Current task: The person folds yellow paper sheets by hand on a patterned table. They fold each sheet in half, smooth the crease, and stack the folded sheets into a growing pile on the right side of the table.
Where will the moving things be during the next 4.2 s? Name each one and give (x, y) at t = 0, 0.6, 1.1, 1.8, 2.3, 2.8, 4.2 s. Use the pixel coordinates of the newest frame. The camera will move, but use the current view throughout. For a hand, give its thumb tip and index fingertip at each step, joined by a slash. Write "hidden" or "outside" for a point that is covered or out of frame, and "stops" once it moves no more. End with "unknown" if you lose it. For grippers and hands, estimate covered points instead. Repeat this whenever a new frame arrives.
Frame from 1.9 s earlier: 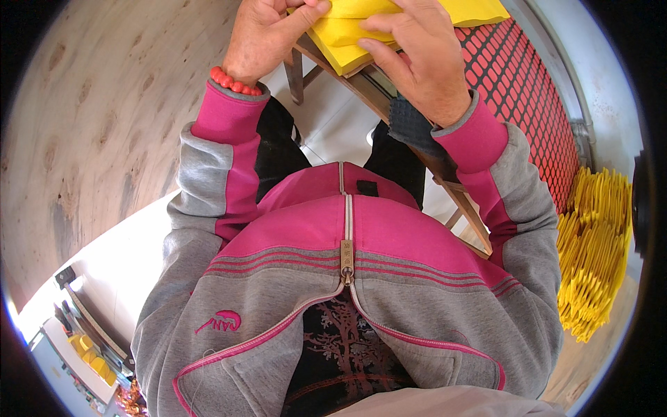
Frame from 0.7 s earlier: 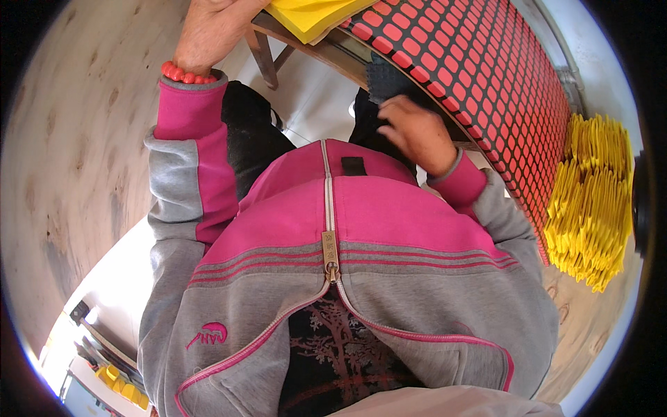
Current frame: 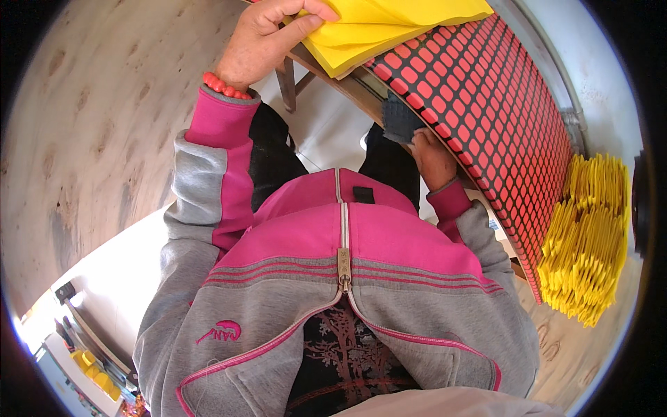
thin bunch of yellow paper sheets: (386, 10) (361, 5) (357, 12) (352, 11) stops
left hand: (315, 23)/(326, 24) (315, 24)/(329, 25) (311, 27)/(326, 27) (317, 25)/(315, 26) (315, 21)/(312, 18) (312, 37)/(319, 22) (316, 36)/(317, 24)
right hand: (413, 145)/(416, 136) (364, 46)/(370, 29) (357, 44)/(363, 35) (359, 39)/(367, 20) (357, 42)/(367, 32) stops

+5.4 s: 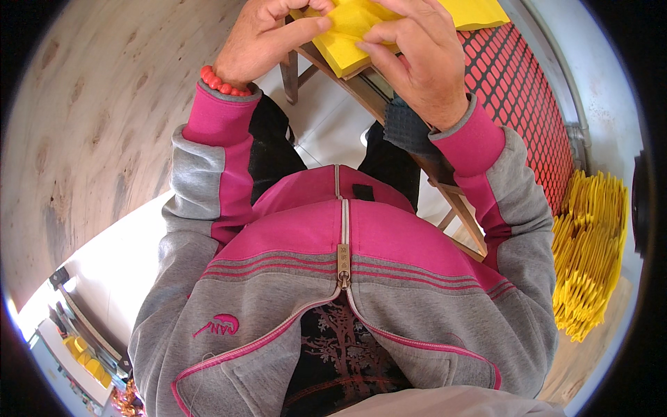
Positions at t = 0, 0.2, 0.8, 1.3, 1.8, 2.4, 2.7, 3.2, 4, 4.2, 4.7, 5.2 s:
thin bunch of yellow paper sheets: (363, 10) (365, 10) (349, 39) (392, 17) (400, 17) (392, 8) (392, 7) (365, 11) stops
left hand: (323, 25)/(323, 24) (328, 31)/(324, 23) outside (317, 3)/(322, 5) (327, 18)/(343, 20) (321, 27)/(339, 25) (330, 34)/(334, 30) (337, 25)/(328, 29) (335, 19)/(332, 23) (331, 24)/(327, 27) (332, 28)/(335, 27) (323, 13)/(319, 9)
right hand: (369, 45)/(376, 34) (372, 39)/(380, 29) (392, 185)/(394, 171) (421, 140)/(424, 133) (395, 155)/(400, 144) (361, 58)/(363, 46) (361, 53)/(365, 41) (364, 54)/(371, 40) (363, 51)/(375, 36) (364, 52)/(371, 40) (363, 53)/(377, 38) (363, 51)/(371, 41)

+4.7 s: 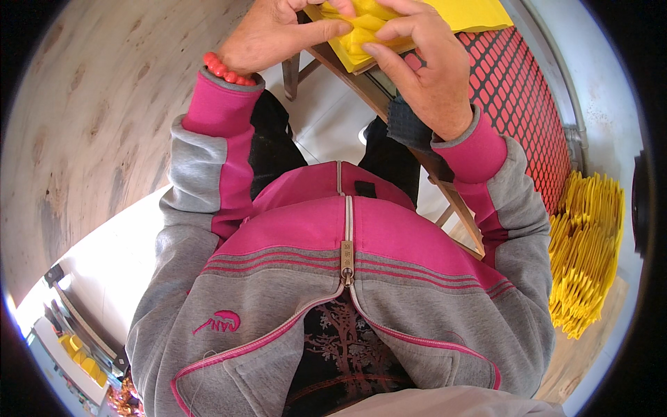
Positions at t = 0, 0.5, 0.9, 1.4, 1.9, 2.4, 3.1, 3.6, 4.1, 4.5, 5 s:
left hand: (344, 23)/(348, 22) (335, 7)/(332, 4) (336, 24)/(340, 24) (343, 10)/(337, 7) (336, 26)/(344, 19) (342, 15)/(341, 14) (336, 25)/(339, 17) (347, 29)/(344, 27) (344, 20)/(340, 18) (343, 16)/(337, 15) (345, 14)/(340, 13)

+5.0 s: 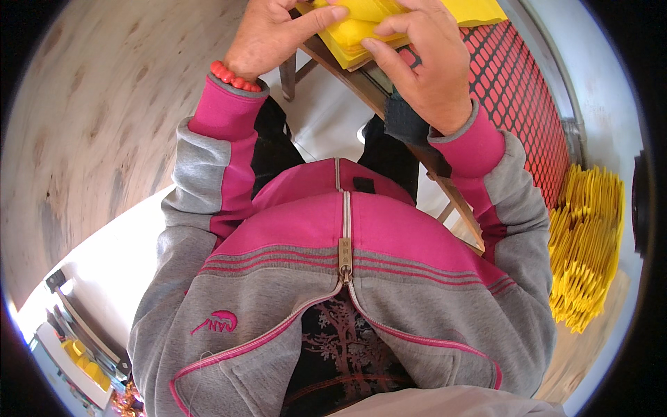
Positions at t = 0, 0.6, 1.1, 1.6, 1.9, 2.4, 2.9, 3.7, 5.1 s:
thin bunch of yellow paper sheets: (373, 8) (347, 39) (388, 20) (416, 8) (409, 2) (415, 7) (415, 0) (420, 3) (414, 2)
left hand: (339, 12)/(335, 12) outside (325, 15)/(340, 17) (331, 10)/(351, 15) (331, 18)/(347, 22) (330, 31)/(341, 23) (338, 21)/(329, 21) (324, 32)/(336, 19) (338, 20)/(335, 21)
right hand: (375, 41)/(383, 30) (410, 150)/(414, 138) (413, 143)/(422, 134) (393, 88)/(397, 70) (373, 51)/(372, 32) (377, 45)/(379, 35) (376, 50)/(382, 36) (379, 46)/(386, 35) (375, 47)/(381, 36)

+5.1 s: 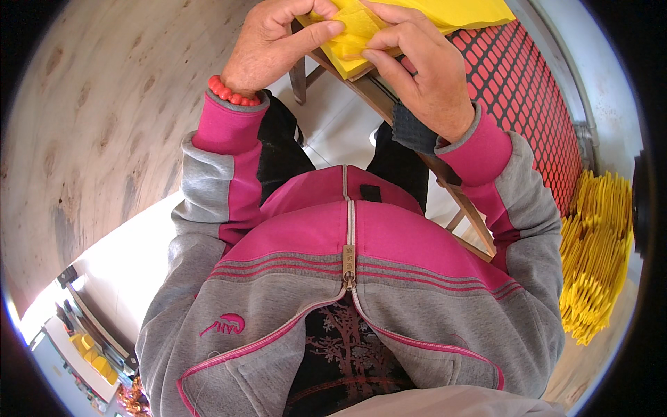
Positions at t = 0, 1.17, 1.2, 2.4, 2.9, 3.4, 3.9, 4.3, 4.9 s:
thin bunch of yellow paper sheets: (412, 5) outside outside outside (464, 35) (520, 139) (508, 131) (498, 125) (503, 130)
left hand: (334, 28)/(331, 29) (341, 28)/outside (345, 32)/outside outside (497, 178)/(502, 172) (543, 135)/(544, 119) (521, 109)/(526, 78) (547, 117)/(538, 92) (521, 109)/(528, 79)
right hand: (373, 55)/(378, 43) (390, 30)/outside (392, 29)/outside (464, 6)/(416, 3) (541, 99)/(533, 85) (552, 152)/(551, 138) (560, 130)/(554, 131) (558, 121)/(554, 117) (563, 113)/(555, 114)

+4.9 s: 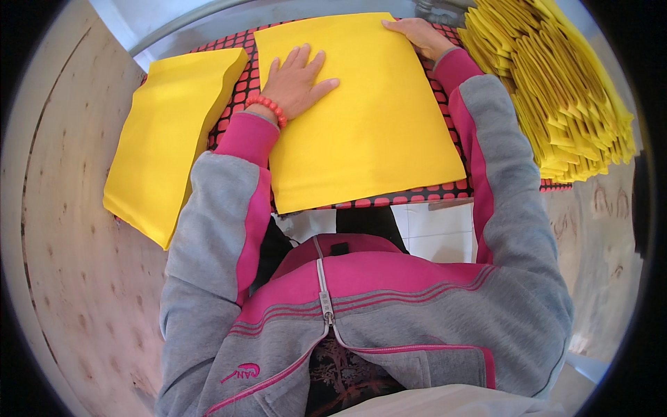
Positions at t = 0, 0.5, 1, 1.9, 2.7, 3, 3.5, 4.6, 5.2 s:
thin bunch of yellow paper sheets: (352, 111) (356, 112) (367, 108) (371, 103) (378, 104) (379, 104) (378, 107) (371, 114) (368, 117)
left hand: (334, 84)/(318, 53) (337, 82)/(326, 53) (338, 77)/(330, 50) (332, 87)/(331, 64) (345, 97)/(339, 69) (345, 96)/(338, 67) (346, 102)/(336, 68) (344, 95)/(328, 66) (341, 98)/(325, 65)
right hand: (381, 24)/(382, 33) (392, 27)/(395, 27) (397, 34)/(400, 37) (405, 56)/(410, 49) (449, 78)/(448, 87) (455, 91)/(453, 96) (445, 96)/(450, 89) (405, 34)/(412, 36) (398, 27)/(401, 25)

